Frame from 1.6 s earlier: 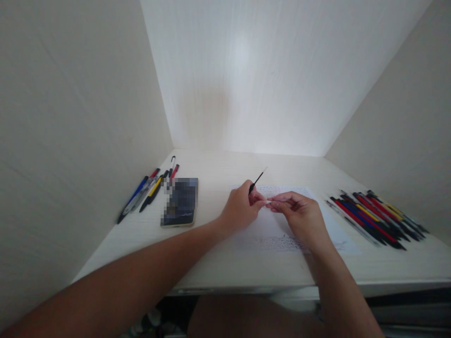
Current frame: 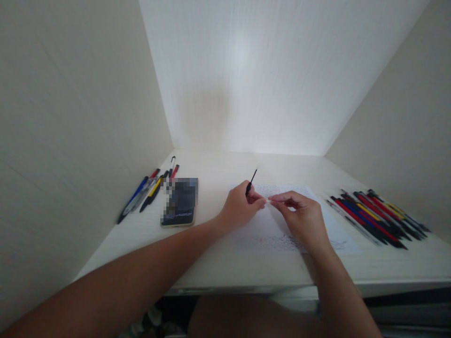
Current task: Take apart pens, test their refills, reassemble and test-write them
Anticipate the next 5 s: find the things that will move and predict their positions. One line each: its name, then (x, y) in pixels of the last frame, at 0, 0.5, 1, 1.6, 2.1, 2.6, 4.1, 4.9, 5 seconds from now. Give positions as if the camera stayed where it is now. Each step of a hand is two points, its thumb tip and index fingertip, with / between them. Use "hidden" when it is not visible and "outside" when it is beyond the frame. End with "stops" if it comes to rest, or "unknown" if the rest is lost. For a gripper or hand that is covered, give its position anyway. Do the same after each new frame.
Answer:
yellow pen barrel: hidden hidden (326, 229) (326, 229) (326, 229) (318, 211) (287, 195) (275, 200) (278, 198)
left hand: (266, 201)/(252, 197) (268, 201)/(251, 197) (269, 202)/(251, 198) (267, 202)/(252, 198) (266, 202)/(250, 198) (267, 203)/(251, 199) (266, 198)/(249, 197) (260, 182)/(254, 194) (258, 180)/(251, 197)
right hand: (275, 201)/(272, 201) (273, 203)/(271, 203) (273, 203)/(272, 204) (269, 205)/(269, 201) (313, 214)/(315, 213) (316, 212)/(316, 212) (284, 191)/(288, 187) (269, 199)/(265, 198) (273, 197)/(269, 196)

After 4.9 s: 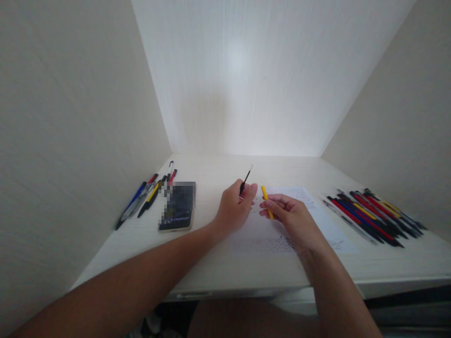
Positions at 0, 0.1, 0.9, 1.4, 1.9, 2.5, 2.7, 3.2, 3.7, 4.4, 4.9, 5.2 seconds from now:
black pen grip section with refill: (242, 186) (244, 188) (251, 197) (252, 201) (256, 195) (260, 193) (258, 193) (259, 194) (260, 193) (261, 196) (256, 190) (255, 190)
yellow pen barrel: (267, 202) (270, 200) (290, 196) (288, 201) (278, 203) (286, 203) (285, 203) (282, 206) (278, 208) (277, 213) (273, 204) (271, 205)
left hand: (255, 184)/(250, 196) (253, 183)/(247, 200) (260, 196)/(262, 200) (259, 200)/(261, 201) (250, 194)/(258, 187) (255, 184)/(250, 192) (254, 184)/(248, 193) (255, 187)/(253, 191) (256, 186)/(257, 186) (259, 188)/(260, 189) (253, 181)/(250, 184) (252, 181)/(251, 183)
right hand: (265, 201)/(261, 200) (269, 199)/(265, 198) (288, 197)/(282, 188) (292, 203)/(278, 198) (277, 204)/(266, 199) (280, 202)/(273, 195) (279, 203)/(273, 194) (275, 205)/(271, 198) (268, 205)/(270, 205) (270, 200)/(271, 216) (268, 201)/(262, 209) (263, 201)/(260, 201)

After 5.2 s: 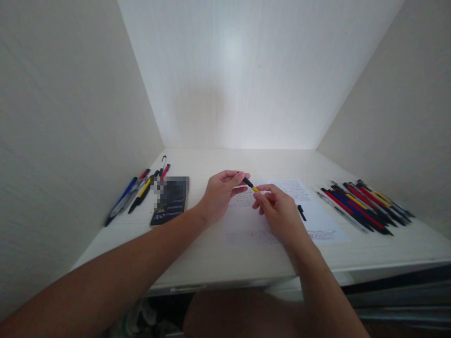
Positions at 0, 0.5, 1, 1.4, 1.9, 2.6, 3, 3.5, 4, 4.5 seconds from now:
black pen grip section with refill: (248, 182) (247, 181) (244, 180) (246, 177) (247, 180) (242, 177) (236, 173) (237, 174) (232, 177) (232, 176)
yellow pen barrel: (262, 196) (261, 196) (259, 193) (259, 194) (261, 192) (262, 192) (253, 193) (253, 193) (256, 186) (257, 185)
black pen clicker top with clip: (302, 212) (302, 212) (302, 212) (302, 212) (302, 212) (301, 213) (301, 213) (290, 205) (276, 195) (269, 190)
left hand: (245, 174)/(244, 176) (245, 172)/(247, 175) (241, 171)/(239, 174) (242, 169)/(246, 170) (244, 171)/(246, 174) (257, 185)/(259, 188) (249, 181)/(249, 184) (248, 181)/(248, 184) (248, 179)/(248, 182) (248, 179)/(247, 179)
right hand: (257, 193)/(254, 194) (261, 193)/(254, 204) (261, 194)/(255, 200) (261, 191)/(249, 199) (262, 190)/(262, 204) (270, 189)/(267, 201) (302, 205)/(297, 202) (290, 200)/(284, 197) (280, 188)/(279, 188) (273, 195)/(274, 189)

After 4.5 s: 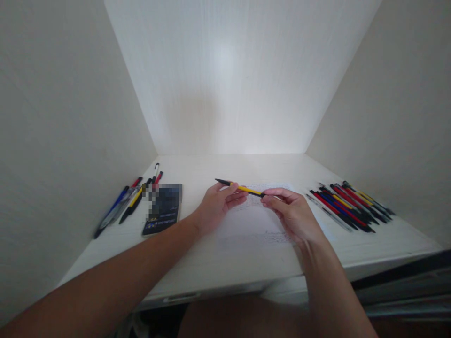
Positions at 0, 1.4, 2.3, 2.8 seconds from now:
black pen grip section with refill: (223, 182) (243, 186) (269, 228) (257, 240)
yellow pen barrel: (247, 190) (250, 211) (303, 220) (285, 232)
black pen clicker top with clip: (259, 194) (253, 229) (327, 214) (309, 227)
left hand: (239, 184)/(238, 185) (252, 197)/(250, 204) (250, 200)/(244, 208) (249, 205)/(247, 206)
right hand: (263, 199)/(264, 193) (243, 223)/(242, 187) (270, 212)/(267, 224) (252, 238)/(257, 250)

